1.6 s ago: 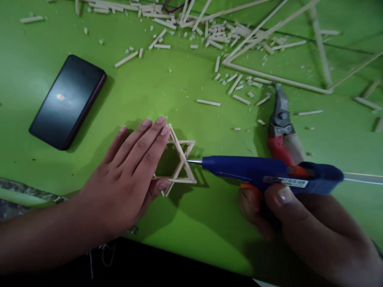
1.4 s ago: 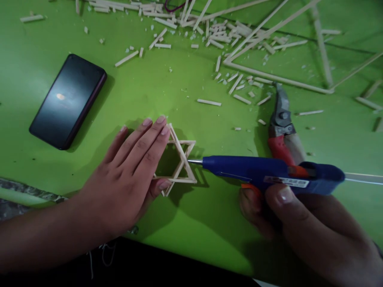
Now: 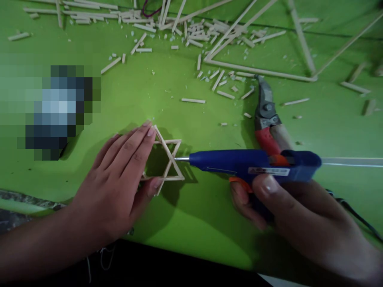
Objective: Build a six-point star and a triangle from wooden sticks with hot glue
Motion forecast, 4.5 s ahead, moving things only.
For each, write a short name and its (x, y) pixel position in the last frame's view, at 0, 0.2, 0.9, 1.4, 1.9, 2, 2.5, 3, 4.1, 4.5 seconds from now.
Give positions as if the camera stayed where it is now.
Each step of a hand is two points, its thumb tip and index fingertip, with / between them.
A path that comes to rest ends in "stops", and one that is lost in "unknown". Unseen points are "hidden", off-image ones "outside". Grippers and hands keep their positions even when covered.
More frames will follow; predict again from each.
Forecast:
blue hot glue gun: (254, 165) (269, 160) (266, 159) (267, 159) (277, 208) (266, 224) (218, 236) (213, 232) (210, 228) (211, 227)
six-point wooden stick star: (159, 160) (158, 160) (156, 161) (155, 161) (152, 163) (153, 164) (155, 166) (155, 165) (155, 168) (154, 169)
left hand: (155, 176)/(160, 129) (155, 178)/(158, 130) (154, 180)/(155, 134) (152, 183)/(152, 133) (133, 185)/(141, 175) (135, 185)/(144, 175) (140, 185)/(150, 177) (143, 188)/(151, 179) (140, 188)/(152, 184) (141, 191)/(153, 185)
right hand: (252, 175)/(244, 212) (269, 168)/(243, 191) (258, 168)/(233, 181) (262, 169)/(237, 187) (231, 215)/(232, 206) (229, 219)/(228, 209) (222, 230)/(211, 212) (223, 226)/(208, 212) (222, 218)/(212, 217) (224, 216)/(214, 217)

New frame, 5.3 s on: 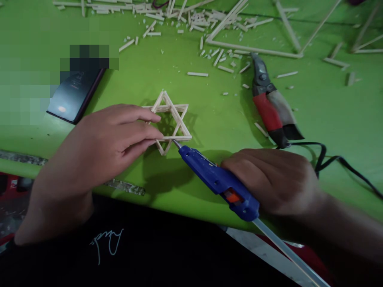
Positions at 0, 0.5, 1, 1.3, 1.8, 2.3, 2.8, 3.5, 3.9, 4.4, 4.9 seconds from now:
blue hot glue gun: (219, 181) (243, 161) (274, 87) (264, 94) (265, 95) (266, 95) (301, 95) (253, 165) (232, 177) (217, 175) (218, 174)
six-point wooden stick star: (166, 122) (163, 123) (162, 124) (161, 129) (163, 128) (162, 130) (168, 124) (172, 119) (173, 117) (175, 116) (177, 116)
left hand: (155, 140)/(162, 142) (150, 142)/(158, 141) (144, 144)/(148, 102) (136, 142)/(143, 107) (141, 143)/(144, 109) (141, 142)/(143, 132) (148, 155)/(147, 139) (167, 154)/(175, 139) (171, 146)/(173, 142) (173, 147)/(177, 144) (176, 151)/(180, 146)
right hand: (232, 167)/(222, 177) (226, 160)/(227, 157) (251, 107)/(246, 149) (247, 109)/(243, 149) unknown

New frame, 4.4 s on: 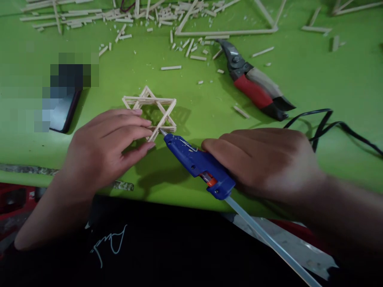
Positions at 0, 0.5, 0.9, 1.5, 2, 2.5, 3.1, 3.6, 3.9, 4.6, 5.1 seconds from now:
blue hot glue gun: (199, 164) (200, 163) (201, 163) (201, 164) (216, 156) (238, 122) (252, 105) (240, 83) (239, 84) (257, 94) (242, 160)
six-point wooden stick star: (149, 114) (150, 114) (150, 115) (151, 115) (150, 115) (147, 115) (147, 125) (148, 124) (147, 124) (148, 123) (150, 123)
left hand: (150, 143)/(156, 140) (154, 147)/(157, 141) (154, 146)/(157, 140) (153, 148)/(165, 140) (154, 145)/(160, 142) (143, 147)/(126, 89) (139, 145)/(132, 106) (131, 146)/(127, 112) (125, 136)/(126, 112) (144, 148)/(129, 117) (132, 144)/(139, 135)
right hand: (208, 148)/(208, 159) (210, 150)/(211, 155) (211, 147)/(215, 159) (213, 146)/(217, 159) (215, 148)/(220, 155) (211, 131)/(215, 122) (210, 121)/(214, 117) (205, 110)/(216, 67) (206, 111)/(211, 73) (214, 115)/(210, 107) (225, 146)/(213, 144)

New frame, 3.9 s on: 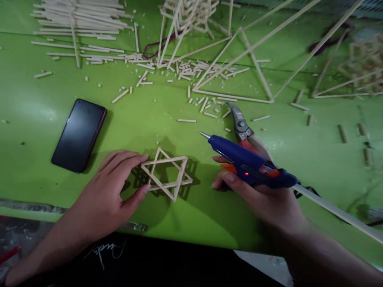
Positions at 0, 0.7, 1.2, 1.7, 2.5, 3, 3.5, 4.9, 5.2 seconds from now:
blue hot glue gun: (251, 163) (266, 175) (257, 244) (231, 250) (225, 239) (224, 236) (224, 232) (224, 232) (246, 249)
six-point wooden stick star: (166, 173) (167, 170) (171, 176) (174, 176) (175, 173) (176, 175) (176, 174) (176, 175) (174, 177)
left hand: (144, 182)/(147, 158) (161, 194)/(150, 164) (153, 193)/(161, 187) (157, 189)/(161, 187) (159, 189)/(164, 187) (162, 191)/(166, 187) (161, 193)/(166, 187) (165, 191)/(168, 173) (164, 196)/(168, 182)
right hand: (220, 171)/(228, 142) (226, 174)/(222, 164) (235, 208)/(227, 208) (227, 212)/(223, 221) (222, 209)/(223, 218) unknown

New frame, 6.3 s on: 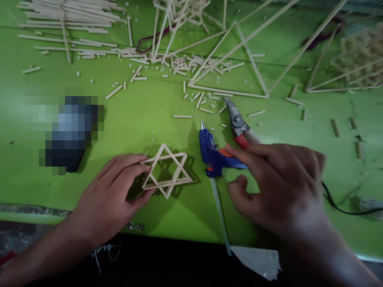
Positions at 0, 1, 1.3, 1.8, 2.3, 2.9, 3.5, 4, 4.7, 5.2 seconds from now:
blue hot glue gun: (213, 155) (213, 155) (213, 155) (210, 151) (254, 174) (216, 217) (208, 212) (205, 210) stops
six-point wooden stick star: (166, 171) (166, 170) (165, 171) (156, 159) (155, 166) (156, 166) (159, 165) stops
left hand: (151, 185)/(150, 169) (150, 185)/(152, 171) (144, 186)/(149, 167) (143, 181)/(139, 164) (158, 194)/(148, 177) (157, 191)/(164, 186) (158, 190)/(166, 187) (158, 191)/(168, 189) (157, 190)/(171, 190) (157, 190)/(168, 191)
right hand: (235, 169)/(222, 154) (191, 177)/(193, 183) (203, 179)/(204, 174) (226, 162)/(214, 145) (239, 175)/(241, 165) (209, 197)/(204, 196) (207, 194)/(207, 197) (207, 195)/(205, 193) (208, 193)/(208, 194) (210, 191)/(209, 195)

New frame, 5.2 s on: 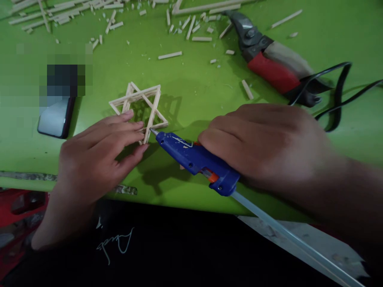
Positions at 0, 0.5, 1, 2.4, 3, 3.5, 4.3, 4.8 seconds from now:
blue hot glue gun: (199, 160) (196, 161) (196, 160) (221, 132) (241, 130) (213, 165) (212, 166) (207, 167)
left hand: (140, 146)/(151, 143) (140, 146)/(151, 141) (143, 146)/(148, 144) (145, 150)/(144, 130) (144, 146)/(117, 118) (137, 139)/(150, 132) (144, 133)/(149, 138) (142, 129)/(147, 135)
right hand: (206, 137)/(211, 150) (206, 137)/(211, 150) (206, 138)/(209, 150) (199, 136)/(208, 126) (205, 141)/(213, 126) (191, 168)/(206, 161) (189, 166)/(214, 163) (185, 171)/(208, 165)

